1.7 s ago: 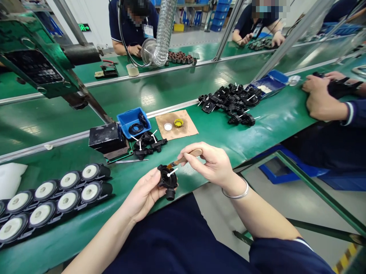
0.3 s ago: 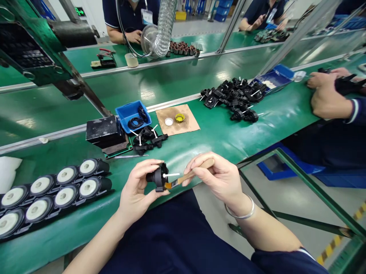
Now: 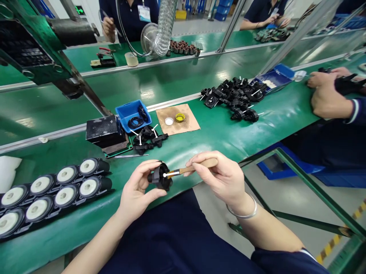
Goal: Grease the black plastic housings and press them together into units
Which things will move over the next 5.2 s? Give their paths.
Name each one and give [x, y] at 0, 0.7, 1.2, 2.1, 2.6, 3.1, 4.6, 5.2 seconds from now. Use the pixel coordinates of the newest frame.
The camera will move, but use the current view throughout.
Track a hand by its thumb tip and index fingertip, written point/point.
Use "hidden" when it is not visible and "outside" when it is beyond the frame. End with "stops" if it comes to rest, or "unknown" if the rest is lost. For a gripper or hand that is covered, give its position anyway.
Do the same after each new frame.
small wooden-handled brush: [190, 168] [181, 184] [219, 137] [254, 108] [266, 111] [268, 111] [193, 152] [173, 158]
black plastic housing with white pin: [160, 177] [161, 191] [162, 170] [162, 142] [158, 141] [153, 150] stops
black plastic housing with white pin: hidden hidden hidden [245, 114] [244, 117] [247, 118] [161, 175] [159, 179]
left hand: [165, 191]/[157, 165] [161, 170]/[174, 188] [171, 172]/[165, 156] [164, 157]/[169, 143] [161, 155]/[167, 143] [171, 169]/[178, 152] [151, 165]/[168, 168] [149, 166]/[169, 174]
right hand: [195, 166]/[194, 164] [182, 192]/[174, 192] [227, 138]/[224, 137] [249, 110]/[246, 109] [257, 110]/[254, 111] [260, 107]/[259, 111] [200, 151]/[200, 147] [177, 160]/[177, 155]

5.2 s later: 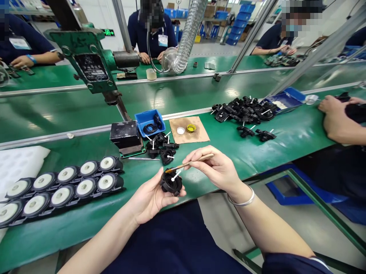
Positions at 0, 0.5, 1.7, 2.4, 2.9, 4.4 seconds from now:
small wooden-handled brush: [189, 164] [192, 166] [202, 171] [205, 179] [204, 179] [201, 194]
black plastic housing with white pin: [172, 183] [172, 181] [173, 182] [172, 187] [170, 184] [180, 201]
left hand: [163, 170]/[181, 179] [164, 170]/[180, 176] [173, 182]/[173, 168] [179, 201]/[175, 173] [177, 197]/[172, 170] [180, 181]/[191, 204]
right hand: [193, 165]/[193, 161] [194, 169]/[190, 165] [200, 174]/[202, 170] [203, 181]/[208, 178] [202, 185]/[204, 181] [203, 204]/[197, 203]

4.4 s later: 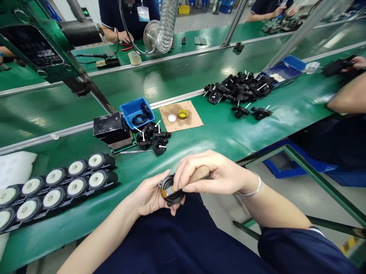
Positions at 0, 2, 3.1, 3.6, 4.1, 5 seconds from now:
small wooden-handled brush: [186, 182] [260, 109] [263, 110] [232, 142] [216, 146] [185, 153]
black plastic housing with white pin: [172, 190] [174, 138] stops
black plastic housing with white pin: [241, 111] [243, 112] [243, 113] [196, 144] [160, 160] [170, 172]
left hand: [170, 170]/[182, 191] [155, 137]/[154, 124] [165, 148]/[177, 137] [200, 167]/[187, 137] [158, 159]/[164, 147] [161, 161]/[177, 165]
right hand: [188, 191]/[182, 191] [256, 108]/[254, 106] [260, 107]/[257, 107] [227, 150]/[224, 142] unknown

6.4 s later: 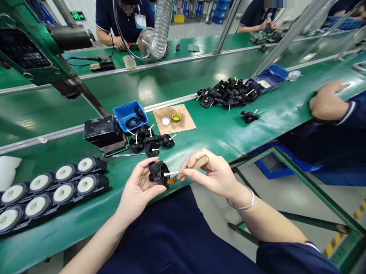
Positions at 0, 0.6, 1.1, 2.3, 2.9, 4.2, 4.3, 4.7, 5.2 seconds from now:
small wooden-handled brush: [189, 170] [187, 173] [190, 171] [232, 136] [235, 134] [263, 110] [264, 108] [215, 137] [226, 86]
black plastic housing with white pin: [159, 173] [156, 179] [160, 175] [179, 160] [173, 146] stops
black plastic housing with white pin: [250, 116] [250, 116] [250, 116] [250, 116] [250, 116] [250, 117] [248, 115] [195, 163] [198, 166]
left hand: [164, 185]/[156, 160] [163, 189]/[157, 169] [158, 180]/[160, 164] [183, 165]/[185, 152] [141, 141]/[144, 129] [168, 178]/[174, 163] [178, 181]/[182, 163] [194, 160]/[192, 148] [201, 167]/[201, 154]
right hand: [186, 173]/[190, 169] [187, 173]/[192, 169] [186, 176]/[185, 173] [235, 136]/[234, 134] [238, 134]/[232, 131] [256, 108]/[253, 108] [255, 109]/[251, 108] [219, 142]/[207, 137] [212, 97]/[217, 88]

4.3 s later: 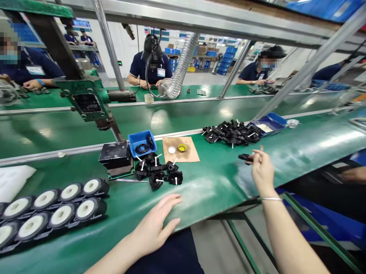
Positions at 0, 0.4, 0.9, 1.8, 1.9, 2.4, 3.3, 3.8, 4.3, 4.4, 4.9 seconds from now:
small wooden-handled brush: [261, 155] [216, 179] [226, 129] [236, 157] [231, 156] [228, 158] [197, 186] [184, 190] [186, 192] [185, 193] [188, 196]
black plastic housing with white pin: [248, 158] [196, 201] [199, 204] [197, 211] [196, 213] [188, 220] [165, 210] [164, 212] [167, 213] [167, 215] [169, 215]
black plastic housing with white pin: hidden hidden [218, 136] [222, 164] [219, 164] [215, 170] [209, 175] stops
black plastic housing with white pin: hidden hidden hidden [211, 164] [210, 163] [197, 165] stops
left hand: [176, 220]/[182, 200] [194, 198]/[193, 184] [201, 208]/[202, 191] [192, 206]/[197, 196] [188, 202]/[196, 197] [181, 210]/[188, 203] [159, 198]/[171, 204] [159, 198]/[172, 203] [162, 200]/[175, 209] stops
right hand: [253, 155]/[250, 153] [219, 184]/[208, 177] [214, 136]/[219, 129] [224, 166]/[225, 157] [223, 168]/[222, 159] [221, 170]/[220, 162] [202, 184]/[197, 184] [187, 190]/[189, 187] [185, 197]/[185, 193] [185, 197]/[184, 194] [188, 200]/[187, 196]

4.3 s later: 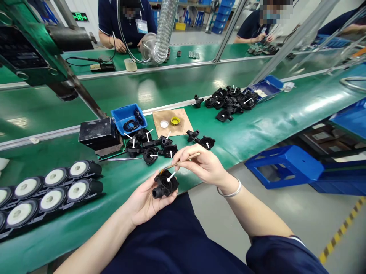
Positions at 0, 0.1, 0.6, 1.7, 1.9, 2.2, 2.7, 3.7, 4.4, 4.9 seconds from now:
small wooden-handled brush: [183, 161] [183, 163] [186, 165] [193, 174] [194, 175] [195, 176] [196, 180] [191, 186] [229, 137] [200, 126]
black plastic housing with white pin: [165, 183] [166, 185] [168, 185] [170, 184] [168, 183] [166, 182] [165, 184] [170, 194] [167, 175] [166, 156]
left hand: [159, 172]/[173, 178] [159, 172]/[173, 178] [161, 173]/[175, 179] [168, 182]/[168, 171] [169, 189]/[166, 171] [169, 195]/[164, 170] [167, 197]/[165, 176] [166, 178]/[180, 191] [172, 182]/[169, 163] [166, 169]/[174, 156]
right hand: [183, 166]/[183, 162] [183, 167]/[182, 163] [186, 169]/[184, 165] [190, 176]/[195, 174] [191, 177]/[197, 173] [192, 180]/[198, 177] [194, 182]/[200, 179] [191, 194]/[186, 194] [230, 138]/[227, 135] [199, 130]/[193, 124]

